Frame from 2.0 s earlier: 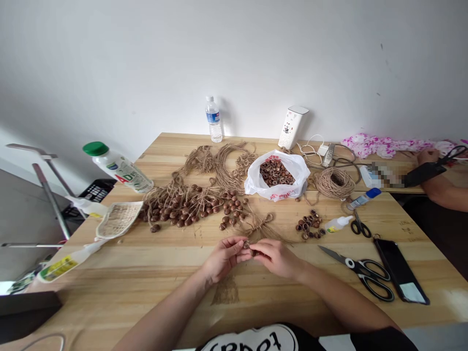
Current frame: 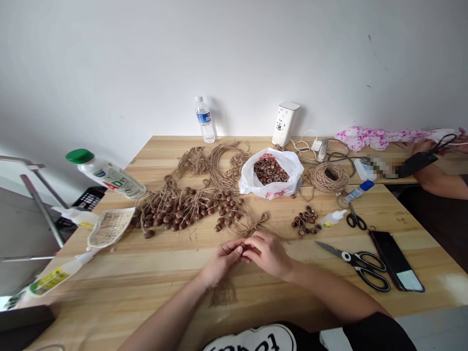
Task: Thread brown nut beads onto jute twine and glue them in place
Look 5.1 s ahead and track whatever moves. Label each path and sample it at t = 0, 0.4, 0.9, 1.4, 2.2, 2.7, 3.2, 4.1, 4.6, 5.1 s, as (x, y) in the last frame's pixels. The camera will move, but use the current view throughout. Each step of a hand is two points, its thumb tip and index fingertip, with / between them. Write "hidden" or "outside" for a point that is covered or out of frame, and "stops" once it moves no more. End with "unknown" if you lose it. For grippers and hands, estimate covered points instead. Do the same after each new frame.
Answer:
brown nut bead with jute twine stem: (244, 249) (243, 250) (242, 249) (239, 244) (237, 242) stops
left hand: (243, 249)/(249, 243) (246, 251)/(251, 245) (243, 248)/(248, 245) (238, 242)/(243, 240) (236, 242)/(241, 241) (236, 239)/(239, 243) (235, 239)/(236, 236) stops
right hand: (247, 250)/(245, 247) (245, 253)/(247, 253) (245, 252)/(246, 251) (253, 245)/(251, 240) (254, 240)/(251, 236) (254, 240)/(250, 238) stops

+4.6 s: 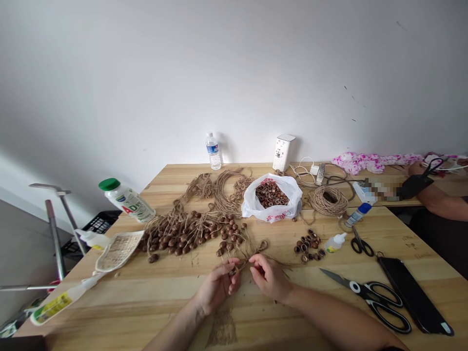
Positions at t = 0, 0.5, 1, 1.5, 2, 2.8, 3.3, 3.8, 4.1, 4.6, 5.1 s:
left hand: (234, 263)/(240, 261) (235, 263)/(240, 261) (235, 263)/(240, 261) (235, 263)/(239, 261) (235, 264)/(238, 262) (235, 264)/(239, 262) (235, 263)/(239, 262) (235, 264)/(240, 262) (235, 264)/(240, 262) (235, 264)/(240, 262) (243, 278)/(250, 268)

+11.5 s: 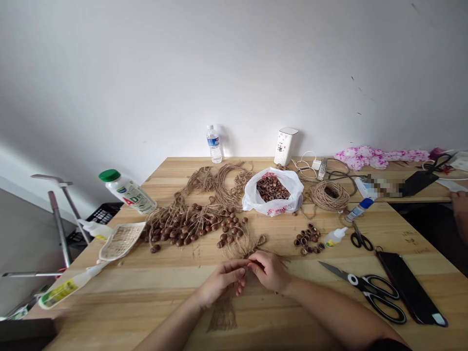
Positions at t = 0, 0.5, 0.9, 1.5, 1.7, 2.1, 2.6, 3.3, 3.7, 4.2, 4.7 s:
right hand: (250, 264)/(248, 266) (253, 259)/(251, 264) (252, 259)/(252, 263) (255, 259)/(251, 262) (255, 261)/(252, 263) (257, 263)/(253, 265) (257, 262)/(253, 265) (251, 260)/(252, 264) (255, 257)/(251, 263) stops

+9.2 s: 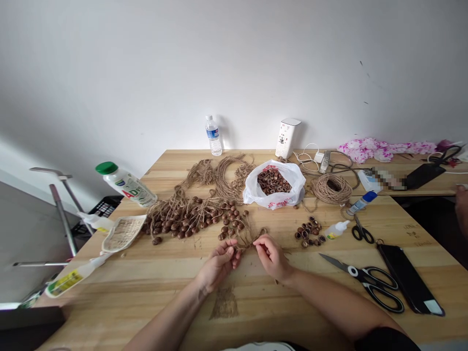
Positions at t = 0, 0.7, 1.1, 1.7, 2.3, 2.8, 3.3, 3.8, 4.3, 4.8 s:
brown nut bead with jute twine stem: (237, 251) (231, 247) (231, 240) stops
hollow dark brown nut cap: hidden hidden hidden (300, 235) (274, 255) (266, 244) stops
small white glue bottle with yellow label: (337, 230) (337, 230) (337, 230) (337, 230) (337, 230) (338, 229) (286, 231) (278, 239) (270, 229) (275, 219)
left hand: (236, 248)/(238, 242) (233, 249)/(235, 246) (225, 238)/(222, 238) (236, 252)/(236, 265) (273, 256)/(277, 251) (264, 246)/(268, 241) (263, 244)/(267, 239) (264, 244)/(268, 241) (265, 246)/(269, 244) (265, 244)/(269, 245)
right hand: (260, 246)/(255, 246) (265, 231)/(257, 226) (281, 227)/(275, 225) (298, 238)/(298, 236) (278, 262)/(271, 253) (328, 230)/(338, 221) (286, 240)/(280, 226) (275, 250)/(273, 239) (264, 243)/(260, 232) (270, 214)/(269, 220)

